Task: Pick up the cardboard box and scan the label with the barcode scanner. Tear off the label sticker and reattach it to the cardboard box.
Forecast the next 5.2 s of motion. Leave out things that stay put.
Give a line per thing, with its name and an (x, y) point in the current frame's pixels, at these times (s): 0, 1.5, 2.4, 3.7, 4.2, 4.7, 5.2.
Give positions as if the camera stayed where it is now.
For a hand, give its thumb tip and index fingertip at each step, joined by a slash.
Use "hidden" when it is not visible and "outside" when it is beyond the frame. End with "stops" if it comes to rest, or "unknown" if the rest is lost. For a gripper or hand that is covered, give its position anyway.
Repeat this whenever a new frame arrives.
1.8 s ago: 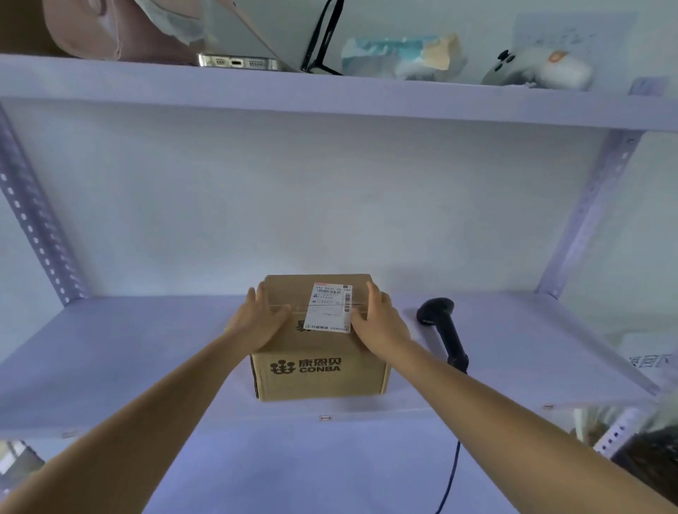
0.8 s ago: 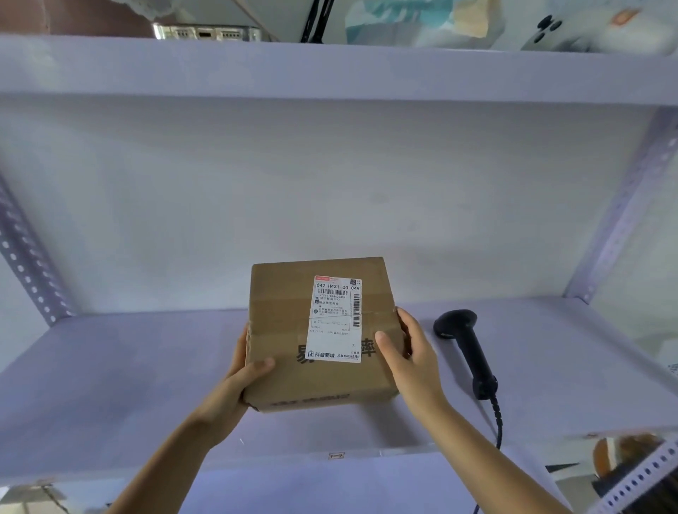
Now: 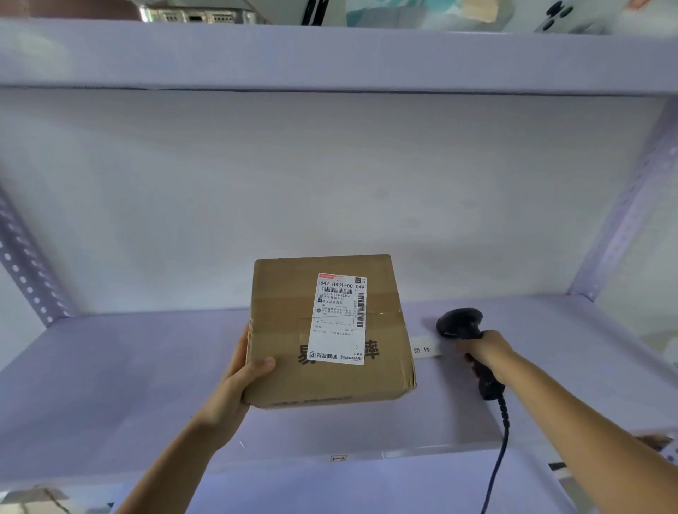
brown cardboard box: (328, 331) (324, 332) (325, 332) (327, 330) (325, 331) (327, 349) (326, 348)
black barcode scanner: (471, 348) (412, 298) (472, 288) (471, 346) stops
left hand: (277, 364)/(278, 318) (277, 363)/(274, 314) (275, 364)/(277, 316) (276, 364)/(279, 319) (278, 359)/(280, 320) (280, 353)/(292, 337) (251, 337)/(285, 338)
right hand: (464, 352)/(467, 355) (435, 318)/(437, 319) (464, 301)/(466, 299) (459, 353)/(468, 357) (386, 343)/(378, 324) (388, 343)/(376, 335) (423, 321)/(400, 334)

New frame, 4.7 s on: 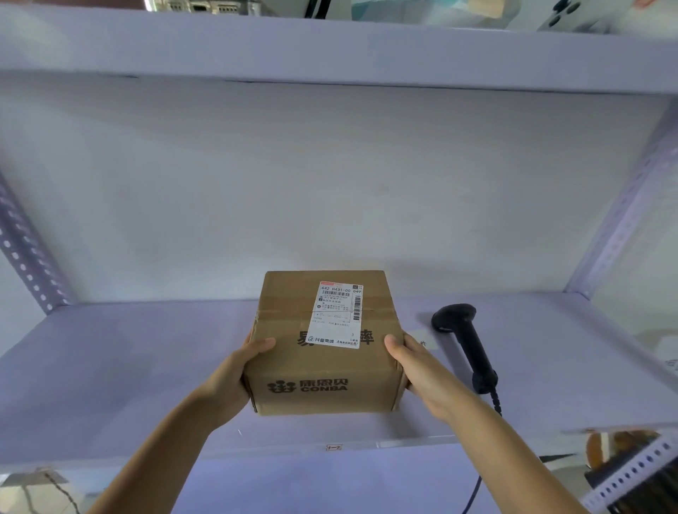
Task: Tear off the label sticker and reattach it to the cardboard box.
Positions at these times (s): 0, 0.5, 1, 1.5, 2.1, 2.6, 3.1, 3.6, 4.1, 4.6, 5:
white label sticker with Chinese characters: hidden hidden hidden hidden hidden (410, 296) (358, 330) (360, 341) (355, 335) (354, 336) (343, 346)
left hand: (278, 344)/(291, 329) (250, 328)/(283, 329) (218, 369)/(221, 356) (224, 368)/(227, 359) (217, 387)/(223, 357) (235, 337)/(253, 327) (331, 333)/(343, 352) (318, 339)/(331, 362) (320, 350)/(325, 361) (323, 347)/(324, 363) (312, 342)/(316, 362)
right hand: (385, 336)/(373, 328) (420, 316)/(397, 327) (410, 348)/(410, 345) (433, 347)/(416, 346) (429, 340)/(423, 341) (425, 293)/(414, 298) (353, 340)/(345, 337) (337, 349)/(327, 337) (333, 340)/(316, 339) (332, 343)/(315, 336) (324, 344)/(359, 314)

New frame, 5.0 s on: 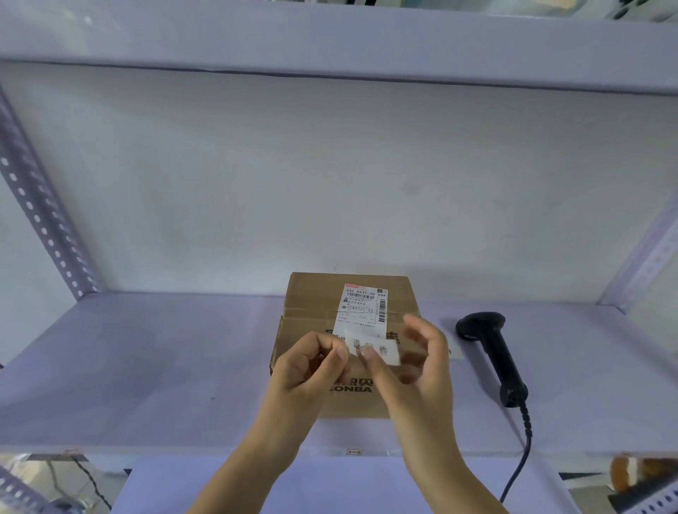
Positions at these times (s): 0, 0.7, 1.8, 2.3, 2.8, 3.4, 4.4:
white label sticker with Chinese characters: (373, 351) (349, 345) (337, 345) (351, 329) (371, 322) (361, 307) (355, 266)
white sticker backing paper: hidden (337, 369) (116, 413) stops
left hand: (344, 345)/(346, 366) (325, 356)/(330, 373) (78, 415)/(78, 420) (339, 339)/(358, 345) (359, 329)/(365, 350) (342, 321)/(346, 334) (339, 265)/(328, 279)
right hand: (355, 348)/(393, 319) (359, 334)/(362, 338) (356, 330)/(355, 340) (370, 325)/(365, 335) (364, 343)/(363, 343) (399, 305)/(401, 316) (373, 268)/(379, 277)

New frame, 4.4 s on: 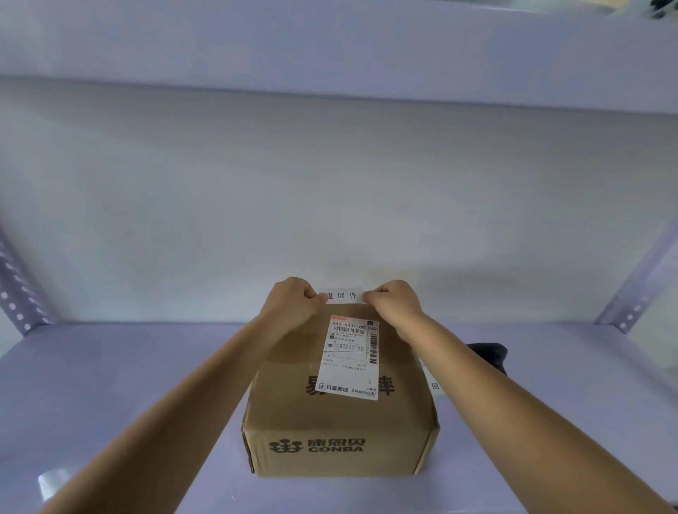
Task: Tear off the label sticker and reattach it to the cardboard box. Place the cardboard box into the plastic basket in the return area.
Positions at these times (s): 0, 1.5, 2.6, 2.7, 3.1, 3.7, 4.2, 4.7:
brown cardboard box: (340, 387) (340, 387) (340, 387) (340, 387) (341, 393) (342, 395) (345, 372) (293, 384)
white label sticker with Chinese characters: (342, 296) (340, 308) (337, 314) (337, 314) (337, 314) (341, 318) (343, 288) (287, 289)
left hand: (324, 293)/(312, 309) (317, 305)/(301, 309) (287, 350)/(274, 312) (289, 383)/(275, 341) (306, 437)/(281, 359) (318, 441)/(282, 344) (314, 463)/(262, 363) (257, 499)/(182, 376)
right hand: (362, 296)/(370, 307) (363, 303)/(369, 306) (400, 344)/(397, 311) (406, 387)/(412, 336) (377, 447)/(403, 344) (381, 443)/(410, 342) (383, 465)/(425, 339) (327, 495)/(388, 350)

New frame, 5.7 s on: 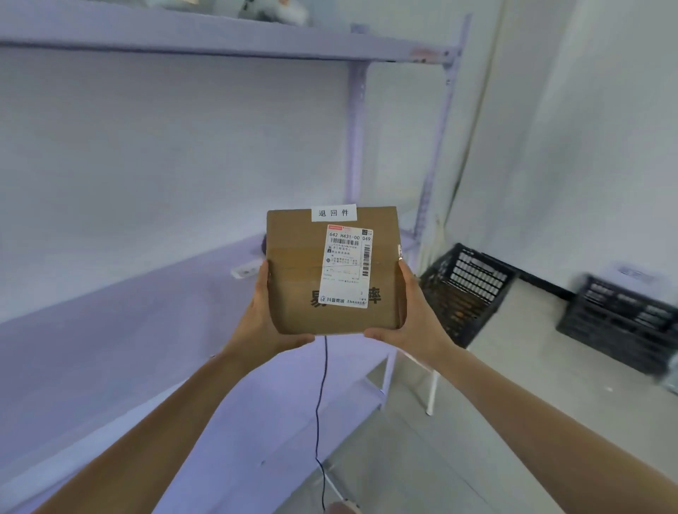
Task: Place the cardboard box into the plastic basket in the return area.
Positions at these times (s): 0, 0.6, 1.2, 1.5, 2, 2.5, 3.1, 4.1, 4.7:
brown cardboard box: (334, 271) (448, 265) (552, 233) (593, 230) (581, 223) (531, 201) (494, 219) (460, 292) (453, 295)
white label sticker with Chinese characters: (334, 213) (462, 208) (573, 181) (614, 180) (596, 181) (535, 168) (488, 193) (449, 270) (444, 273)
left hand: (316, 337)/(268, 254) (415, 324)/(387, 240) (531, 283)/(499, 210) (577, 278)/(541, 210) (570, 262)/(535, 208) (532, 229)/(501, 191) (514, 238)/(474, 218) (482, 303)/(442, 297) (472, 308)/(436, 301)
right hand: (363, 335)/(397, 260) (465, 332)/(523, 265) (570, 289)/(621, 232) (617, 281)/(662, 226) (604, 262)/(638, 217) (554, 226)/(566, 194) (524, 235)/(511, 208) (485, 297)/(466, 276) (479, 301)/(462, 278)

